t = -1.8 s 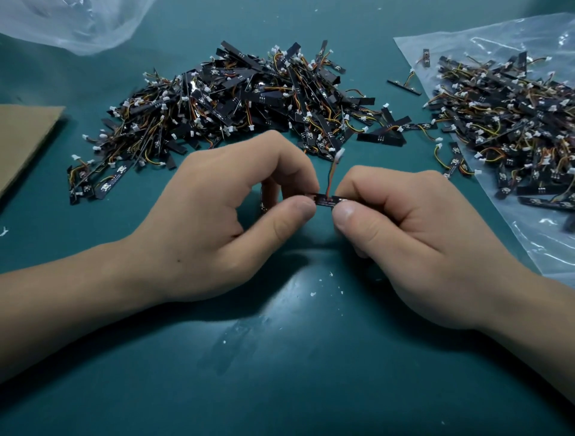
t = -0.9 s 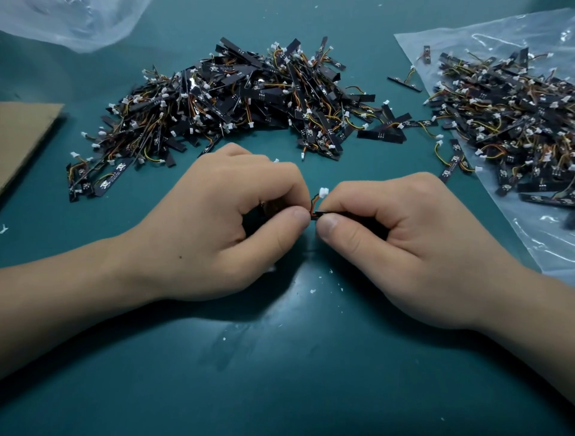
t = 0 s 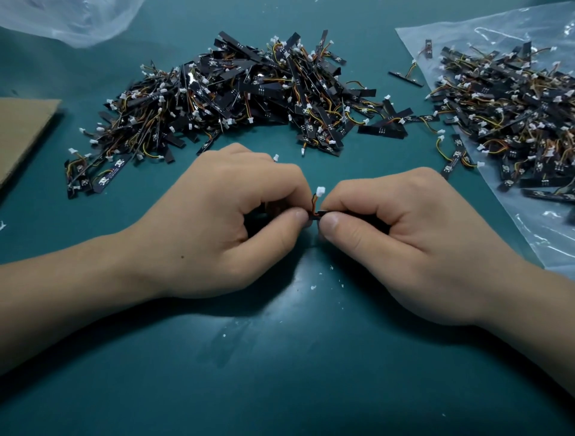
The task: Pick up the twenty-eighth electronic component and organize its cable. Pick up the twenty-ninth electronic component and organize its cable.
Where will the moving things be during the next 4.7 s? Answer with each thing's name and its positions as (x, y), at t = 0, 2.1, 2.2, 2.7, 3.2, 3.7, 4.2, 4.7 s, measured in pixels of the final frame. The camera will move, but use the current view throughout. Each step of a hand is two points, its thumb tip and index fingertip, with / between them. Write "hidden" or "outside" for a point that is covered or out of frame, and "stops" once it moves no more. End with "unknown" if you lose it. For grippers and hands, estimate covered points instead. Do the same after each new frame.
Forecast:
black circuit strip with wired white connector: (316, 215) (380, 119) (514, 4) hidden hidden hidden hidden hidden
black circuit strip with wired white connector: (276, 158) (276, 158) (276, 158) (303, 194) (309, 214) (317, 193) (316, 196) (318, 202)
left hand: (295, 209)/(287, 204) (253, 178)/(312, 134) (236, 188)/(303, 155) (286, 184)/(300, 186) (300, 189)/(299, 210) (312, 185)/(303, 199) (305, 199)/(297, 217) (307, 206)/(299, 221)
right hand: (321, 217)/(335, 242) (366, 150)/(366, 194) (428, 102)/(406, 88) (330, 201)/(320, 170) (317, 210)/(328, 220) (327, 197)/(335, 214) (322, 205)/(329, 220) (329, 203)/(340, 231)

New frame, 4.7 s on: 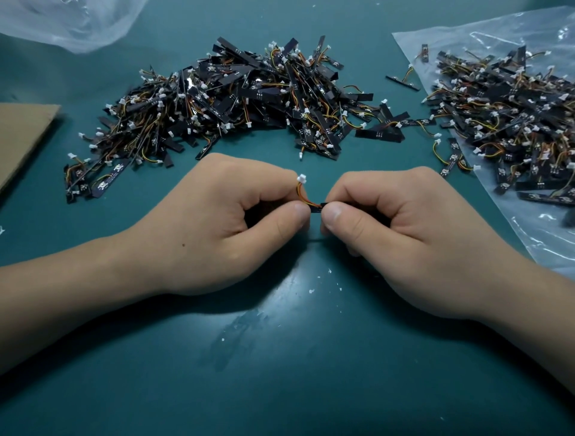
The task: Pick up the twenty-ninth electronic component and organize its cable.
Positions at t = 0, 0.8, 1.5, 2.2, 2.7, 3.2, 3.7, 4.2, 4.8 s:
left hand: (304, 211)/(297, 226) (307, 214)/(304, 219) (304, 216)/(301, 218) (299, 208)/(288, 223) (295, 192)/(289, 225) (299, 205)/(301, 221) (297, 208)/(287, 227) (302, 199)/(298, 217) (301, 194)/(301, 206)
right hand: (326, 208)/(337, 235) (322, 210)/(328, 235) (321, 209)/(325, 228) (327, 197)/(323, 226) (326, 197)/(323, 224) (328, 204)/(326, 228) (327, 209)/(328, 234) (332, 212)/(334, 239) (331, 208)/(352, 244)

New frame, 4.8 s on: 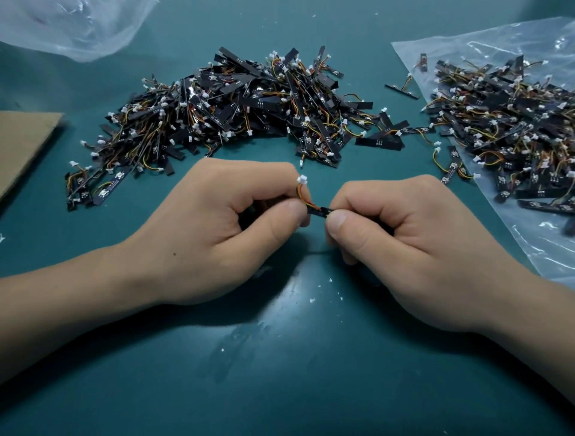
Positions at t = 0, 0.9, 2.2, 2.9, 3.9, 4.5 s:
black circuit strip with wired white connector: hidden hidden (274, 190) (299, 206) (315, 187) (316, 192)
left hand: (302, 201)/(301, 213) (299, 216)/(318, 184) (289, 198)/(298, 178) (312, 213)/(311, 201) (298, 183)/(306, 189) (302, 193)/(299, 191)
right hand: (331, 215)/(353, 251) (352, 185)/(333, 175) (326, 216)/(313, 173) (321, 211)/(313, 217) (335, 196)/(345, 225) (325, 192)/(335, 198)

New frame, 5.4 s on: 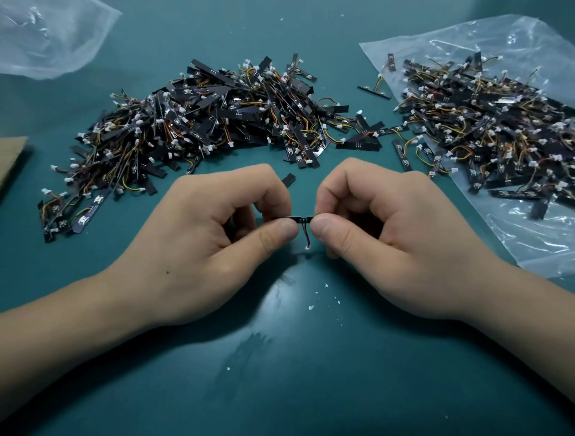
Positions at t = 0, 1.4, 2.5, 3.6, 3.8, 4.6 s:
black circuit strip with wired white connector: (303, 219) (295, 222) (301, 233) (300, 227) stops
left hand: (293, 223)/(280, 226) (280, 217)/(277, 230) (285, 230)/(278, 240) (285, 219)/(280, 230) (285, 218)/(279, 229) (284, 212)/(281, 225)
right hand: (314, 219)/(323, 221) (306, 217)/(324, 245) (313, 230)/(323, 254) (314, 229)/(323, 256) (313, 229)/(320, 255) (309, 228)/(347, 258)

